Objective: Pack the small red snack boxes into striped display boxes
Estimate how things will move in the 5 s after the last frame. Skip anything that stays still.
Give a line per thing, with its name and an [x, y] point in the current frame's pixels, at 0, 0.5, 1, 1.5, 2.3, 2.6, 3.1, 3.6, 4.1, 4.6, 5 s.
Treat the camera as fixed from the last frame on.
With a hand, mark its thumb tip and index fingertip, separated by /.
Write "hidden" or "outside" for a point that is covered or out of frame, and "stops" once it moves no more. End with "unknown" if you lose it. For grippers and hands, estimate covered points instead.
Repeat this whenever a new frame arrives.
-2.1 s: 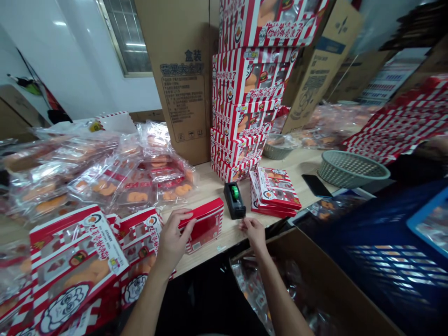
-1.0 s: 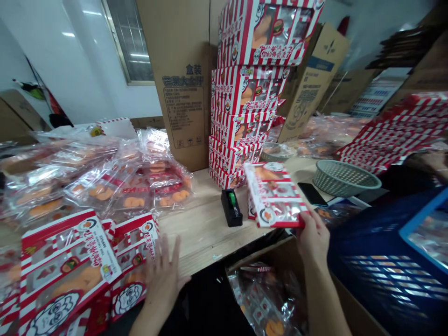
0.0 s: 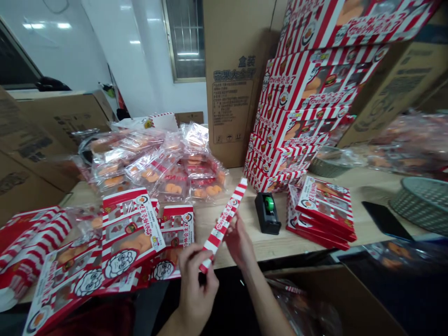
small red snack box: [224, 224] [226, 214] [227, 218] [227, 223] [227, 223] [233, 223] [240, 221] [244, 223] [272, 230] [332, 200] [335, 198]
small red snack box: [174, 241] [174, 241] [174, 241] [174, 241] [174, 241] [174, 241] [174, 241] [174, 241] [174, 241] [192, 244] [227, 231]
left hand: [204, 260]/[209, 249] [204, 201]/[207, 197] [206, 201]/[214, 198] [216, 210]/[223, 205] [212, 219]/[219, 215] [217, 218]/[222, 214] [226, 215]/[228, 212] [232, 220]/[239, 213] [256, 278]/[277, 272] [205, 269]/[205, 245] [204, 256]/[211, 230]
right hand: [239, 218]/[233, 208] [243, 213]/[246, 198] [246, 207]/[247, 200] [239, 209]/[239, 203] [246, 217]/[237, 214] [279, 215]/[277, 218] [275, 224]/[274, 232] [242, 212]/[239, 224] [293, 235]/[281, 218] [360, 196]/[374, 201] [256, 222]/[258, 212]

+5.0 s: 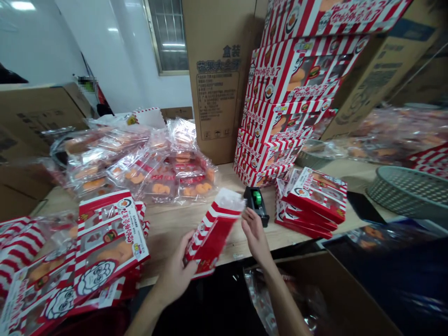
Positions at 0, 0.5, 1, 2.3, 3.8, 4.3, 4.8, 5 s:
small red snack box: [214, 233] [208, 227] [211, 236] [213, 235] [224, 233] [240, 236] [321, 186] [315, 186]
left hand: [192, 261]/[199, 232] [187, 214]/[190, 212] [196, 222]/[203, 212] [199, 227]/[200, 227] [214, 229]/[216, 219] [226, 250]/[242, 232] [145, 254]/[145, 229] [133, 254]/[138, 228]
right hand: [244, 220]/[246, 210] [227, 222]/[222, 215] [234, 220]/[232, 217] [227, 241]/[217, 229] [234, 223]/[252, 203] [255, 224]/[243, 217] [335, 199]/[338, 198] [340, 201]/[353, 198]

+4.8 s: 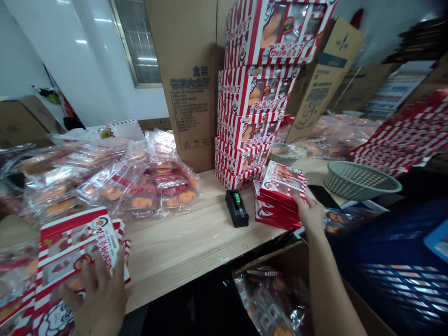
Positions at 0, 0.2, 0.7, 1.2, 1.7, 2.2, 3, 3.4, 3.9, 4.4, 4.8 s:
small red snack box: [76, 266] [70, 267] [200, 216] [185, 229] [182, 236] [182, 231] [183, 234] [184, 238] [183, 242] [180, 240] [189, 238]
left hand: [125, 273]/[124, 246] [111, 276]/[116, 245] [167, 243]/[166, 231] [169, 221]/[172, 220] [172, 223]/[174, 220] [180, 220]/[181, 205] [173, 223]/[177, 220] [171, 224]/[173, 221] [170, 227]/[171, 228] [173, 232]/[173, 233] [178, 232]/[177, 235]
right hand: [296, 192]/[299, 191] [298, 193]/[308, 189] [218, 210]/[231, 189] [206, 220]/[196, 219] [201, 219]/[205, 218] [198, 217]/[193, 209] [202, 222]/[198, 215] [206, 229]/[200, 216] [196, 227]/[195, 226] [195, 236]/[191, 232] [207, 230]/[207, 212]

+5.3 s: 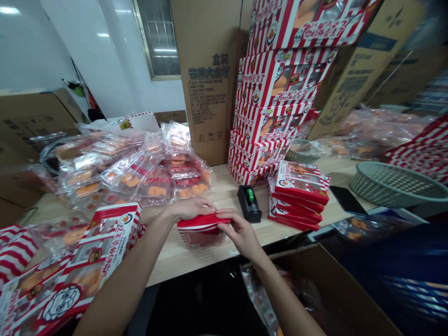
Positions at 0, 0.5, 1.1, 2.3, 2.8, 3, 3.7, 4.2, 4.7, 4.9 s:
small red snack box: [203, 230] [201, 229] [207, 228] [210, 219] [302, 178] [301, 177] [298, 175] stops
small red snack box: [94, 261] [94, 261] [94, 261] [94, 261] [94, 261] [104, 243] [183, 221] [190, 231] [181, 238] [176, 242]
left hand: [216, 209]/[216, 210] [213, 211]/[216, 206] [200, 223]/[203, 221] [205, 223]/[214, 209] [175, 233]/[165, 213] [145, 240]/[129, 224] [169, 231]/[167, 217] [177, 218]/[181, 217] [183, 225]/[191, 228] [185, 227]/[191, 218]

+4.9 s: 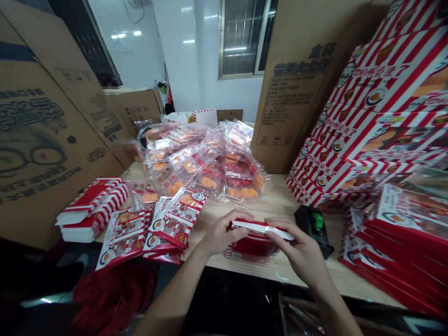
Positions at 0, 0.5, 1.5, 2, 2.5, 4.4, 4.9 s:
small red snack box: [253, 241] [263, 243] [268, 238] [276, 241] [275, 245] [431, 206] [431, 206]
pile of small red snack boxes: [175, 220] [175, 220] [175, 220] [175, 220] [175, 220] [178, 221] [182, 233]
left hand: [247, 227]/[254, 221] [241, 227]/[247, 226] [247, 224]/[249, 223] [252, 227]/[255, 223] [261, 235]/[264, 232] [170, 214]/[164, 213] [175, 214]/[173, 208]
right hand: [269, 230]/[267, 222] [278, 239]/[267, 231] [328, 234]/[317, 226] [330, 244]/[321, 248] [326, 252]/[316, 245] [212, 215]/[213, 211] [188, 221]/[193, 209]

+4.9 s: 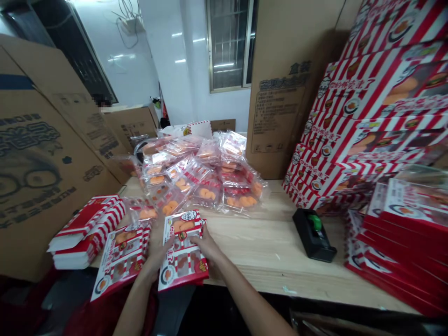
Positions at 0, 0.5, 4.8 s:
pile of small red snack boxes: [183, 249] [180, 242] [163, 238]
flat display box with white inside: [198, 130] [198, 130] [257, 223]
left hand: [175, 230]/[172, 223] [173, 224]/[171, 214] [213, 280]/[224, 262]
right hand: [189, 236]/[193, 223] [230, 250]/[225, 248] [278, 269]/[292, 231]

